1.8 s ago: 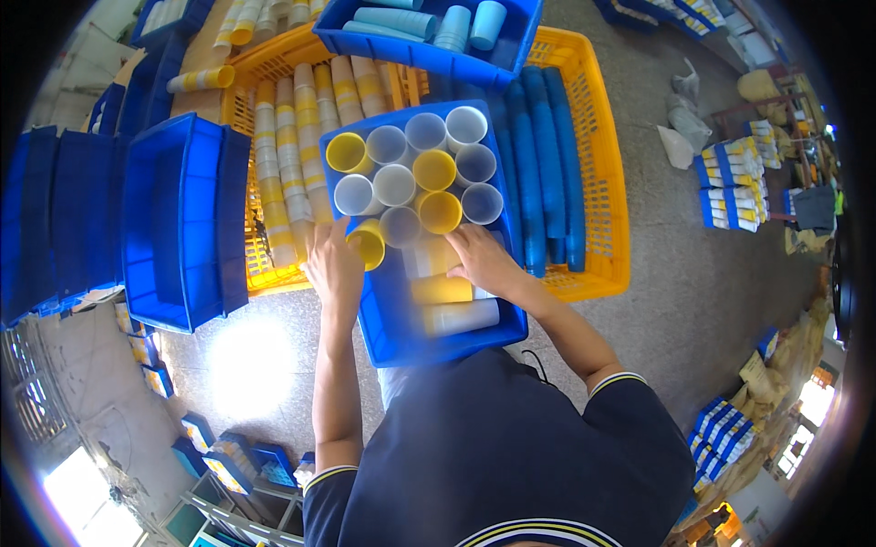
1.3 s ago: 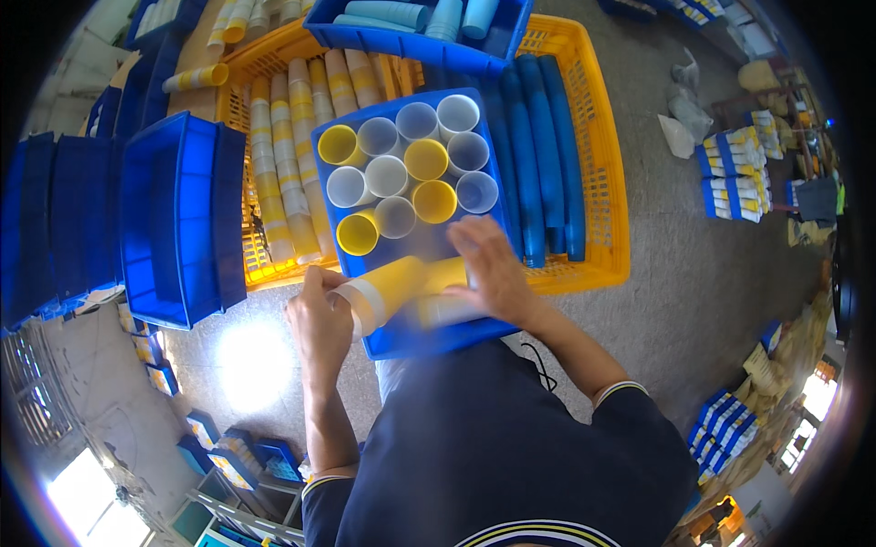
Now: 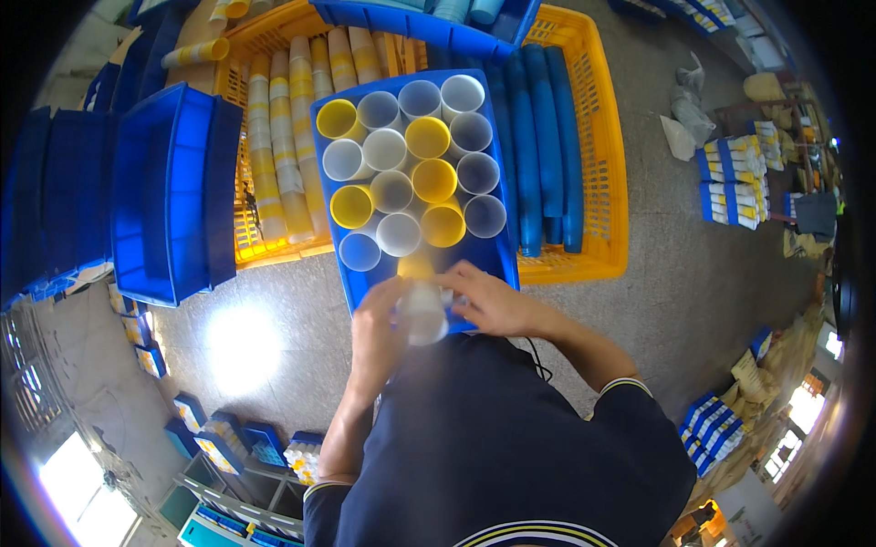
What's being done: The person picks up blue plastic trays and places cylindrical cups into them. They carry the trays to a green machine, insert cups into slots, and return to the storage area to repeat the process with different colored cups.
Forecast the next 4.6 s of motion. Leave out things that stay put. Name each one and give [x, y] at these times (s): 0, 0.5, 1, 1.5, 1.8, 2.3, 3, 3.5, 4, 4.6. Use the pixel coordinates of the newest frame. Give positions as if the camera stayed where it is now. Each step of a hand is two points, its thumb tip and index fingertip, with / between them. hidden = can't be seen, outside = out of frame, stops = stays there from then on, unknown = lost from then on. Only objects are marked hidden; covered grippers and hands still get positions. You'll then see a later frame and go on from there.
blue tray of yellow and white cups: [416, 205] [416, 205] [416, 205] [416, 205] [416, 205] [416, 205] [423, 212] [421, 221] [396, 245] [391, 312]
short yellow cup stack: [422, 304] [407, 331] [393, 292] [371, 289] hidden hidden hidden hidden hidden hidden
mostly white cup stack: hidden hidden [462, 293] [453, 307] [435, 320] [428, 313] hidden hidden hidden hidden
left hand: [418, 319]/[410, 278] [360, 333]/[370, 312] [362, 279]/[372, 264] [385, 282]/[378, 258] [430, 296]/[441, 282] [408, 290]/[411, 276] [384, 318]/[385, 309] [381, 308]/[381, 294] [390, 342]/[391, 332] [390, 355]/[391, 346]
right hand: [447, 309]/[431, 282] [433, 334]/[411, 291] [413, 332]/[405, 323] [449, 336]/[448, 330] [437, 342]/[436, 309] [484, 305]/[493, 298] [425, 327]/[427, 314] [487, 302]/[494, 298] [392, 325]/[400, 315] [401, 338]/[370, 300]

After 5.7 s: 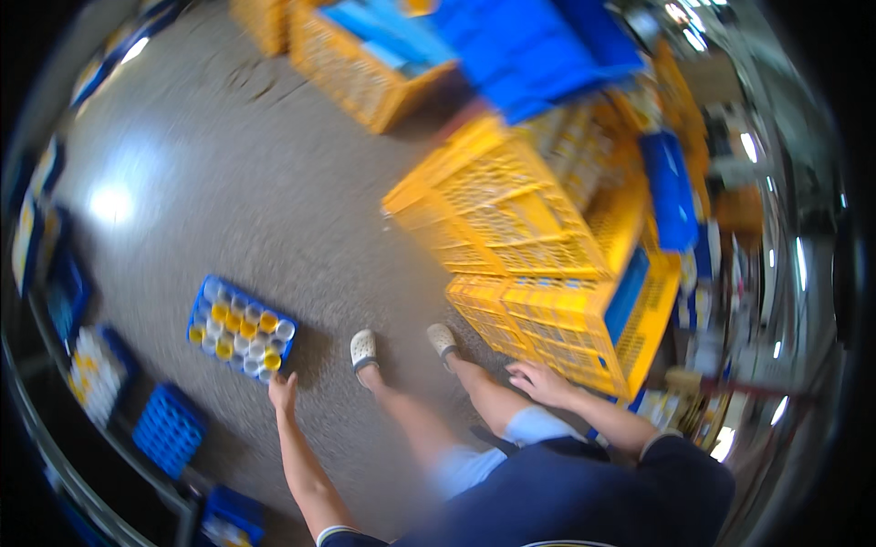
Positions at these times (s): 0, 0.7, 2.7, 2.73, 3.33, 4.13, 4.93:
blue tray of yellow and white cups: [242, 330] [403, 331] stops
blue tray of light blue cups: [669, 191] [669, 189] [614, 288] stops
light blue cup stack: hidden hidden [630, 228] [628, 229] [653, 224] [623, 238] hidden
light blue cup stack: hidden hidden [712, 295] [712, 295] [712, 295] [712, 295] [689, 262]
light blue cup stack: hidden hidden [620, 305] [620, 305] [620, 305] [611, 313] [616, 285]
left hand: [294, 373]/[281, 373] [528, 242]/[517, 237] [627, 203]/[634, 201] [626, 205]/[632, 203] [652, 198]/[660, 201] [626, 223]/[624, 218] [582, 264]/[602, 256]
right hand: [516, 380]/[514, 369] [657, 227]/[656, 227] [640, 273]/[657, 267] [640, 272]/[655, 265] [645, 274]/[646, 275] [616, 286]/[634, 276] [631, 298]/[615, 290]

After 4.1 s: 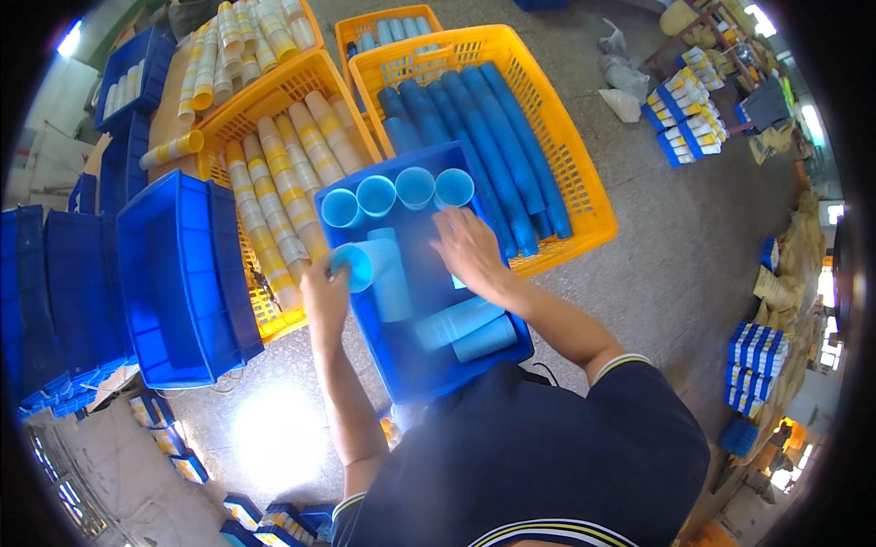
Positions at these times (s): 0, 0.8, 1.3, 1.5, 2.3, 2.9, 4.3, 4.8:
light blue cup stack: [391, 284] [379, 252] [386, 275] [382, 260] [349, 300] [359, 338] [322, 325] [394, 353]
light blue cup stack: [457, 273] [424, 265] [432, 261] [431, 240] [422, 228] [367, 262] hidden hidden
left hand: [345, 263]/[345, 248] [387, 296]/[391, 260] [362, 280]/[364, 262] [355, 261]/[355, 243] [313, 307]/[321, 287] [326, 346]/[330, 329] [303, 330]/[293, 306] [373, 336]/[378, 313]
right hand: [433, 250]/[433, 217] [430, 286]/[440, 246] [444, 244]/[436, 238] [435, 219]/[431, 216] [431, 201]/[427, 198] [368, 242]/[360, 234] [465, 280]/[485, 220] [416, 363]/[393, 312]

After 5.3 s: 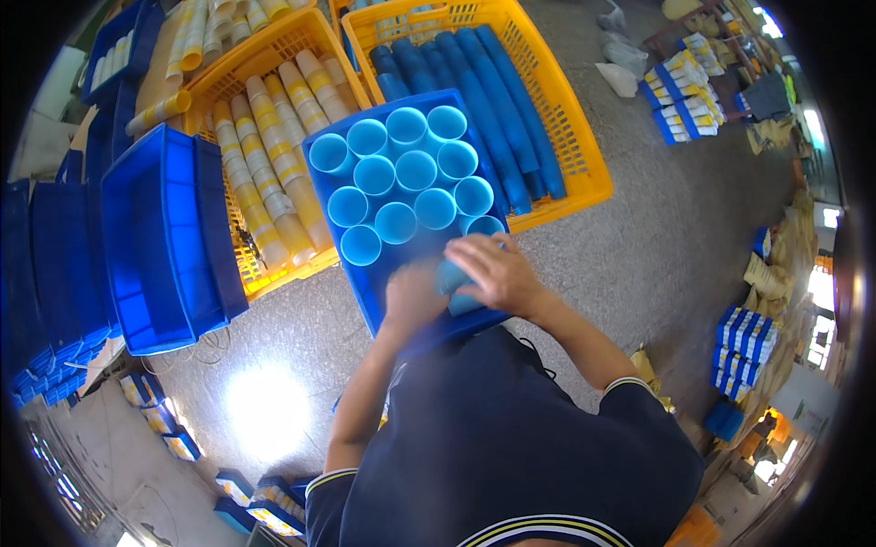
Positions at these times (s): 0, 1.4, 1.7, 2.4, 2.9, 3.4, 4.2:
light blue cup stack: [454, 273] [400, 279] [393, 323] [411, 330] [434, 308] [447, 284] hidden
short light blue cup stack: [465, 302] [465, 302] [465, 302] [465, 302] [465, 302] [483, 298] [465, 337]
left hand: [452, 293]/[436, 258] [367, 278]/[373, 263] [349, 322]/[364, 299] [388, 322]/[398, 299] [420, 301]/[420, 287] [433, 293]/[425, 282] [447, 321]/[436, 300]
right hand: [465, 286]/[454, 248] [452, 271]/[452, 268] [452, 266]/[451, 268] [446, 260]/[450, 261] [486, 290]/[493, 283] [490, 293]/[508, 286] [479, 342]/[484, 340]

